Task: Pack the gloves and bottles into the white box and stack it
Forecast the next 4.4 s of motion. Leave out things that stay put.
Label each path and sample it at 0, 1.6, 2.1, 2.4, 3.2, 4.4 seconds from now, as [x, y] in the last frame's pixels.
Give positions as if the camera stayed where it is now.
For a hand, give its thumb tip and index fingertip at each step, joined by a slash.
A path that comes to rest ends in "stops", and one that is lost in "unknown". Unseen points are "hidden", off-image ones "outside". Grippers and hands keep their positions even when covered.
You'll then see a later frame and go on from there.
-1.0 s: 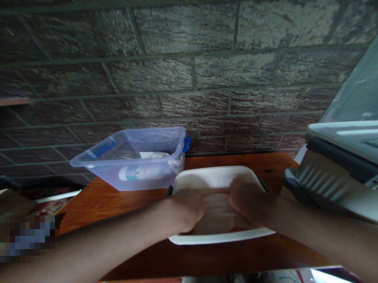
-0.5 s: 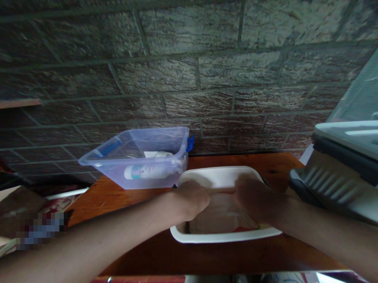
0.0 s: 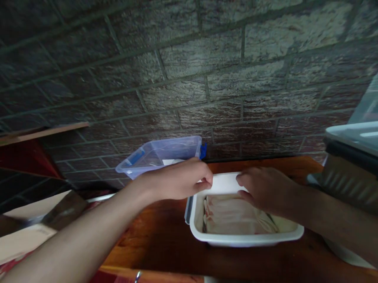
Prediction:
white disinfectant bottle with teal label: hidden [165, 180] [165, 179] [165, 178] [169, 116] [233, 128]
right hand: [241, 189]/[243, 188] [178, 173]/[181, 173] unknown

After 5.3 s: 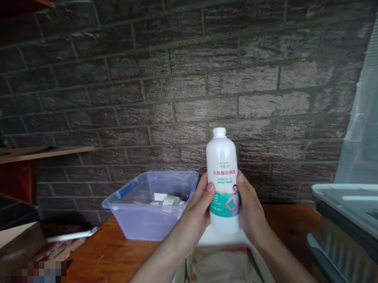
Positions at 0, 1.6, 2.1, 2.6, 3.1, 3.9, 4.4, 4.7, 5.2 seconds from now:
white disinfectant bottle with teal label: [223, 182] [206, 188] [200, 184] [199, 188] [197, 191] [200, 183] [197, 184] [199, 182] [196, 185]
left hand: [214, 183]/[217, 169] [207, 178]/[210, 172] [193, 170]/[199, 166] [192, 170]/[198, 166] [189, 168]/[197, 164] [209, 181]/[200, 166] [202, 177]/[198, 165] [196, 171]/[197, 164] [195, 171]/[197, 163]
right hand: [238, 175]/[222, 172] [219, 190]/[215, 166] unknown

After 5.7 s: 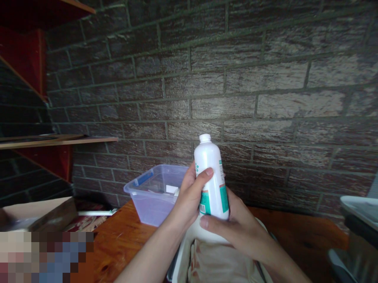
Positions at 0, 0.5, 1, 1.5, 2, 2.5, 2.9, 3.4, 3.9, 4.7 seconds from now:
white disinfectant bottle with teal label: [211, 180] [210, 181] [210, 184] [208, 187] [208, 185] [206, 189] [206, 187] [201, 194] [203, 192] [207, 185]
left hand: [214, 168]/[212, 162] [211, 168]/[211, 160] [208, 166]/[211, 159] [212, 168]/[211, 161] [203, 163]/[208, 158] [212, 173]/[206, 155] [212, 168]/[207, 156] [200, 170]/[208, 157] [203, 165]/[205, 156] [214, 169]/[211, 160]
right hand: [203, 221]/[204, 192] [203, 222]/[204, 193] [202, 235]/[201, 197] [206, 235]/[200, 195] [202, 234]/[202, 196] [205, 237]/[198, 199] [201, 238]/[199, 204] [204, 246]/[196, 206] [196, 247]/[198, 207] [198, 233]/[210, 205]

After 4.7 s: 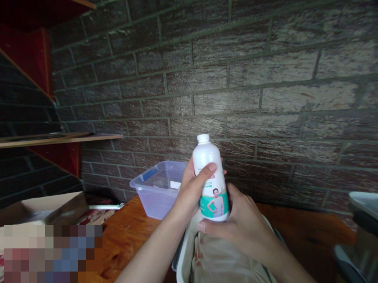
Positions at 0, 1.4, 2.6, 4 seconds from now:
white disinfectant bottle with teal label: [210, 180] [214, 171] [225, 199] [225, 232]
left hand: [217, 164]/[214, 155] [226, 182]/[219, 169] [244, 216]/[234, 186] [220, 255]/[230, 223]
right hand: [202, 226]/[214, 199] [214, 219]/[224, 191] [231, 186]/[232, 164] [242, 252]/[229, 220]

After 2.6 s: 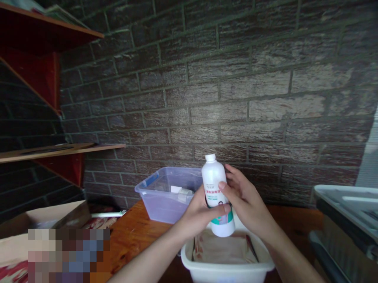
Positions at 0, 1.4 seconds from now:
white disinfectant bottle with teal label: [217, 196] [220, 227]
left hand: [231, 208]/[225, 185] [215, 245]/[224, 218]
right hand: [221, 184]/[223, 167] [235, 242]/[224, 217]

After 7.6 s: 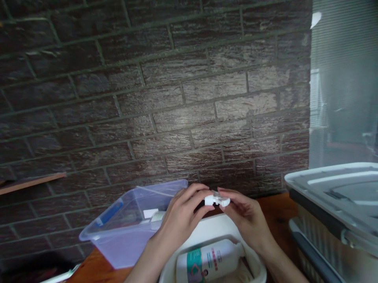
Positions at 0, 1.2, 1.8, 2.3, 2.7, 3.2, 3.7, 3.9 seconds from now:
white spray nozzle with tube: [217, 200] [192, 198] [185, 203] [190, 191] [191, 192] [192, 191] [191, 190] [188, 191]
left hand: [212, 207]/[215, 196] [179, 198]/[187, 188] [177, 194]/[186, 196] [185, 203]/[185, 186] [184, 205]/[186, 189] [184, 204]/[186, 189] [183, 204]/[186, 192] [182, 205]/[185, 195]
right hand: [223, 206]/[220, 194] [201, 185]/[189, 179] [192, 206]/[185, 198] [193, 200]/[191, 191] [194, 202]/[192, 194] [194, 199]/[192, 193] [193, 200]/[193, 194] [195, 199]/[194, 197]

